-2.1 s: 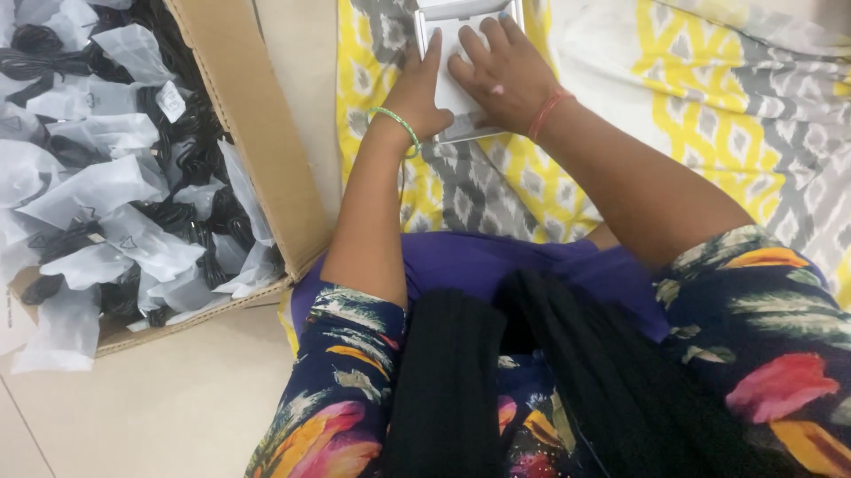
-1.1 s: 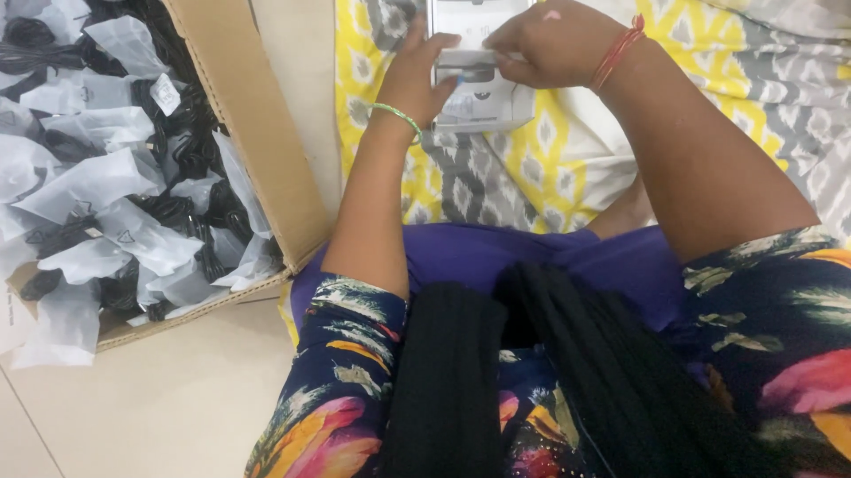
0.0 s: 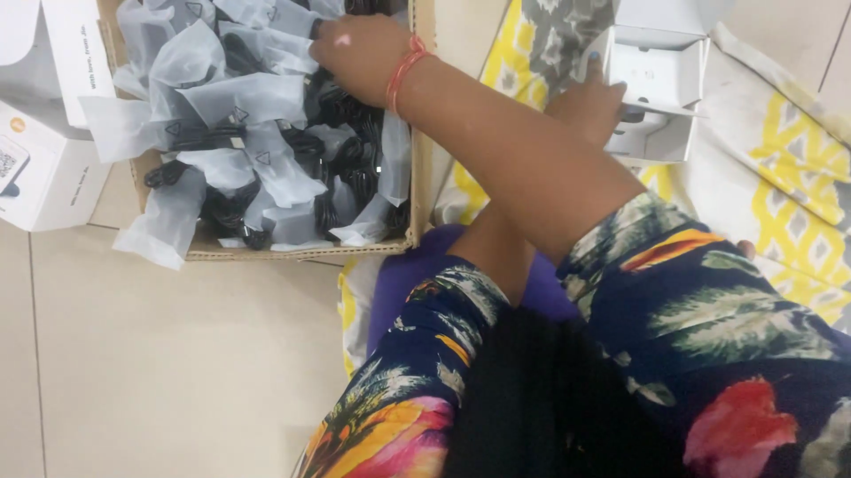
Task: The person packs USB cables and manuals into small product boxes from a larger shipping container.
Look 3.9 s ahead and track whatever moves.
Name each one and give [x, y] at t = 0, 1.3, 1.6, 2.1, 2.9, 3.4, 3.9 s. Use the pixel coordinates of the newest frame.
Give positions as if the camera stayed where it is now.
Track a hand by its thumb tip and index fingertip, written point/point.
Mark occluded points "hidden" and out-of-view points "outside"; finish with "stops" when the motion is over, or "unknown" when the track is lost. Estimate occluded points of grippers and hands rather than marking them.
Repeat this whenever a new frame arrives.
small white product box: [652, 96] [639, 115] [639, 115] [639, 115] [620, 126] [623, 119] [621, 114]
coiled black USB cable: hidden [292, 75] [261, 42] [620, 74] [682, 93] [636, 151] hidden
adapter in translucent bag: [279, 16] [280, 17] outside [654, 120] [717, 115] [687, 140] [622, 117]
left hand: [620, 106]/[623, 86] [254, 79]/[202, 65] [251, 50]/[179, 42] [614, 59]/[599, 28] [582, 161]/[635, 101] [589, 123]/[604, 103] [605, 97]/[609, 87]
right hand: [339, 62]/[327, 61] [334, 40]/outside [303, 4]/outside [653, 73]/[618, 84] [694, 121]/[683, 106] [671, 165]/[666, 145] [636, 126]/[630, 110]

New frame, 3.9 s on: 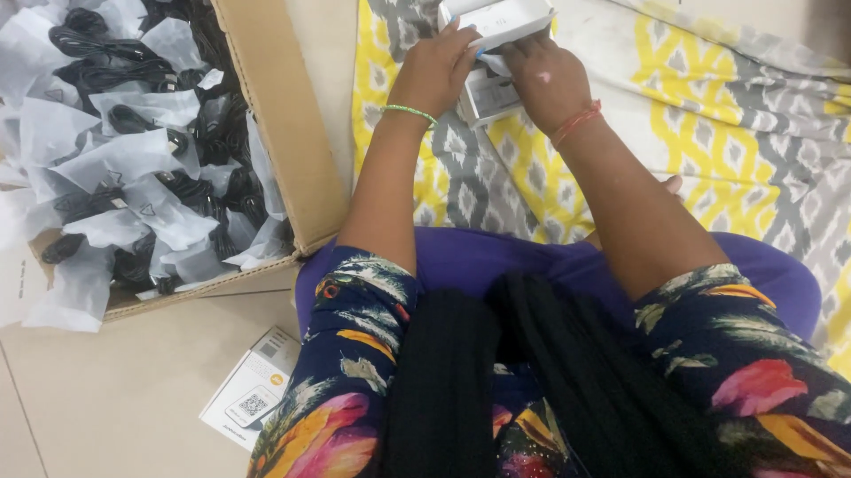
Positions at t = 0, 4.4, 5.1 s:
left hand: [474, 46]/[476, 35] [474, 90]/[466, 30] [464, 95]/[427, 20]
right hand: [519, 67]/[507, 52] [545, 66]/[544, 63] [518, 76]/[513, 60]

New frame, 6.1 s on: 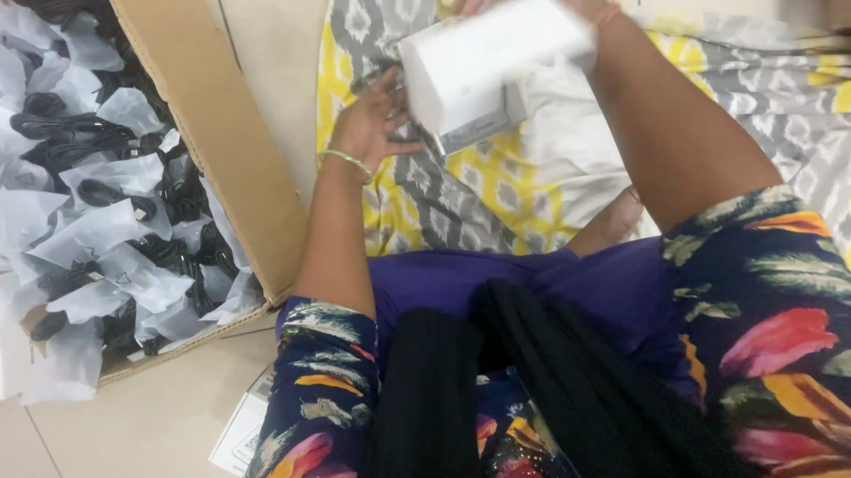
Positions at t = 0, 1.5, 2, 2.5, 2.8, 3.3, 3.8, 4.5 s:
small white product box: [468, 86] [439, 92] [435, 93] [428, 103] [429, 90] outside [835, 104] [835, 104]
small white product box: [245, 428] [245, 428] [245, 428] [245, 428] [245, 428] [245, 428] [245, 428] [275, 386]
left hand: [397, 98]/[390, 67] [352, 42]/[376, 80] [348, 43]/[372, 57] [405, 134]/[381, 87] [428, 121]/[401, 92] [842, 199]/outside [571, 53]/outside [283, 398]/[279, 397]

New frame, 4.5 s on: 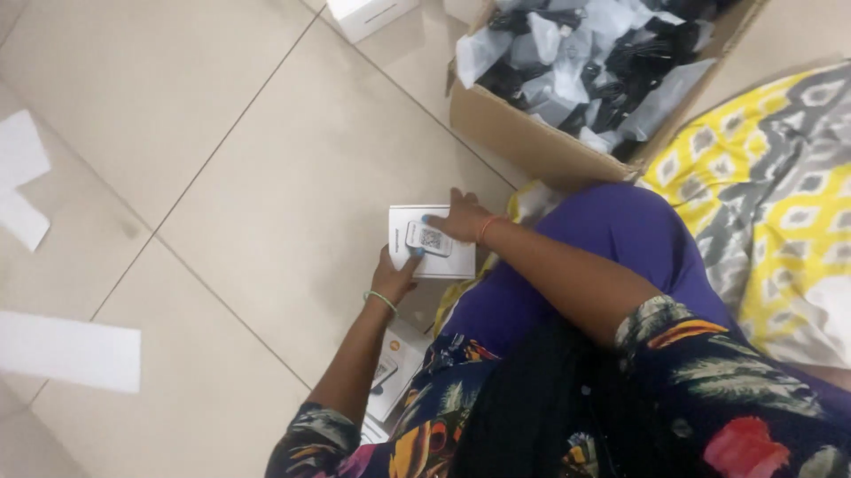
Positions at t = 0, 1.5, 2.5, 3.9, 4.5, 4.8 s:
small white product box: [432, 242] outside [828, 109] outside [820, 125] [846, 123]
left hand: [412, 252]/[397, 246] [764, 127]/[760, 63] [740, 188]/[807, 114] [839, 92]/[822, 85] outside outside
right hand: [428, 220]/[462, 187] outside [844, 162]/[797, 182] [799, 175]/[850, 133] [783, 191]/[779, 183] [762, 195]/[776, 186]

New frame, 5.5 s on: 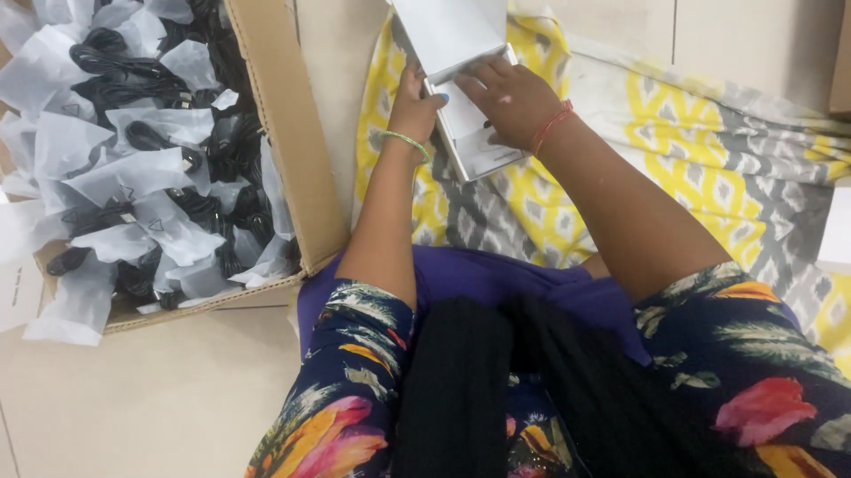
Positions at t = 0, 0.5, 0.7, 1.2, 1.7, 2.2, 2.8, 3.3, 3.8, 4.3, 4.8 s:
small white product box: [476, 109] [487, 111] [492, 117] [509, 109] [514, 103] [510, 115] [518, 115] [506, 110] stops
adapter in translucent bag: hidden hidden hidden hidden hidden hidden [66, 135] [66, 135] [66, 135] [9, 188] outside
left hand: [445, 98]/[421, 57] [437, 97]/[425, 49] [446, 93]/[432, 42] [462, 131]/[431, 45] [487, 127]/[459, 50] [482, 119]/[448, 51] [494, 102]/[477, 52] [339, 101]/[322, 76] [142, 143]/[87, 112] [5, 158]/outside outside
right hand: [493, 137]/[461, 79] [499, 140]/[469, 83] [504, 142]/[468, 93] [508, 108]/[490, 86] [495, 115]/[488, 84] [535, 103]/[532, 100] [380, 146]/[360, 137] unknown

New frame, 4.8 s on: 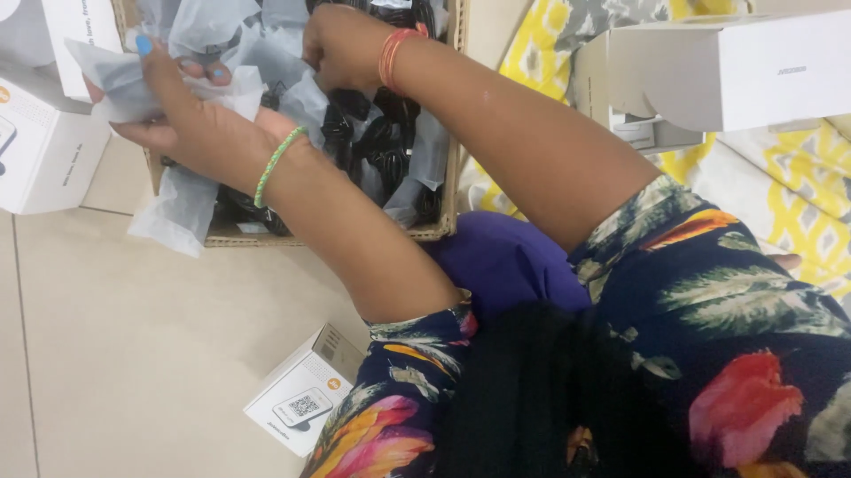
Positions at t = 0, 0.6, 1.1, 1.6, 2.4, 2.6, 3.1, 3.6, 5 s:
small white product box: [645, 90] [645, 90] [645, 90] [604, 93] [603, 82] [611, 84] [591, 87] [589, 96] [587, 102]
adapter in translucent bag: [146, 86] [508, 39] [715, 137] [521, 109] [561, 135] [569, 130] [586, 99] hidden hidden
coiled black USB cable: hidden [578, 68] [711, 189] [590, 144] hidden hidden hidden hidden hidden
left hand: [153, 54]/[93, 64] [494, 30]/outside [678, 172]/[696, 128] [554, 109]/[554, 79] [571, 107]/[551, 109] [568, 111]/[565, 110] [573, 103]/[531, 75] [511, 47]/[488, 44] [537, 39]/[535, 39]
right hand: [319, 78]/[308, 54] [584, 35]/[550, 45] [692, 171]/[681, 143] [606, 155]/[591, 134] [600, 119]/[586, 107] [597, 122]/[593, 95] [586, 112]/[604, 97] [575, 109]/[592, 100] [628, 115]/[624, 88]

